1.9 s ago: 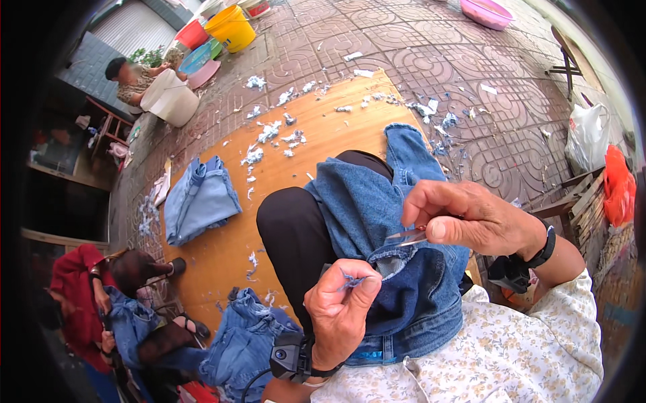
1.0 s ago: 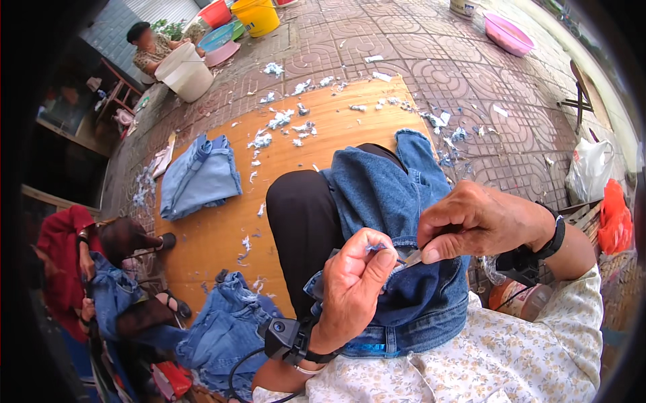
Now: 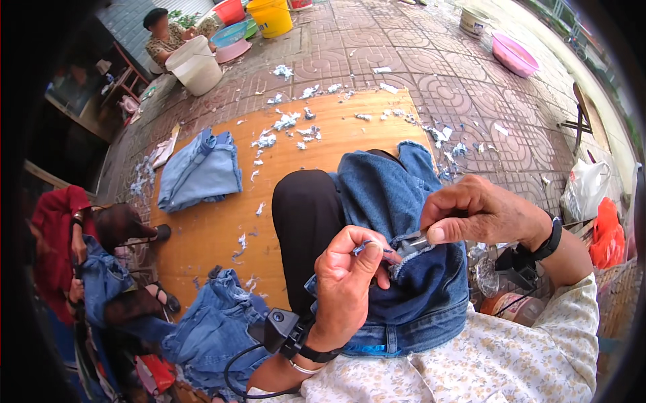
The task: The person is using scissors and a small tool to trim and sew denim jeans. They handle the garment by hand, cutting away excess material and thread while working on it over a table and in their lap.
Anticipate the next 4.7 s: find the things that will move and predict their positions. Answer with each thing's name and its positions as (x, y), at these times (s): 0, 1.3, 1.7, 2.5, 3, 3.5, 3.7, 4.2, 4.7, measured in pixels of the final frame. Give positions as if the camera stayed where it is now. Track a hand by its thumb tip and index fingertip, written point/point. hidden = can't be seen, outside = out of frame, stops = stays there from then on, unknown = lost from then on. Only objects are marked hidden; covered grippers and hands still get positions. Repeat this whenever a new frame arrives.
red-handled thread snips: (418, 240) (408, 240) (397, 244) (412, 240) (398, 272) (391, 274) (389, 275) (390, 269) hidden
dark blue denim jeans: (406, 257) (396, 259) (393, 262) (393, 265) (390, 268) (383, 271) (383, 270) (385, 270) hidden
left hand: (376, 241)/(383, 246) (378, 252)/(383, 259) (378, 252)/(384, 258) (389, 275)/(386, 264) (380, 281)/(372, 284) stops
right hand: (431, 239)/(436, 236) (417, 254)/(433, 235) (407, 253)/(428, 228) (424, 256)/(435, 230) (416, 274)/(433, 252) (424, 270)/(434, 261) (421, 261)/(434, 252) (417, 262)/(438, 250) (422, 275)/(430, 264)

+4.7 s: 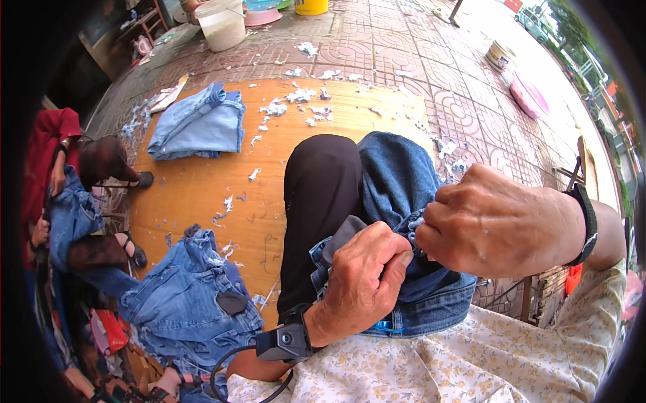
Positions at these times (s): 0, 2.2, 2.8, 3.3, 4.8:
red-handled thread snips: hidden (469, 208) (465, 182) (444, 238) (457, 183)
right hand: (452, 250)/(465, 238) (447, 221)/(451, 200) (441, 193)/(440, 190) (432, 240)/(441, 233) (433, 190)/(435, 183)

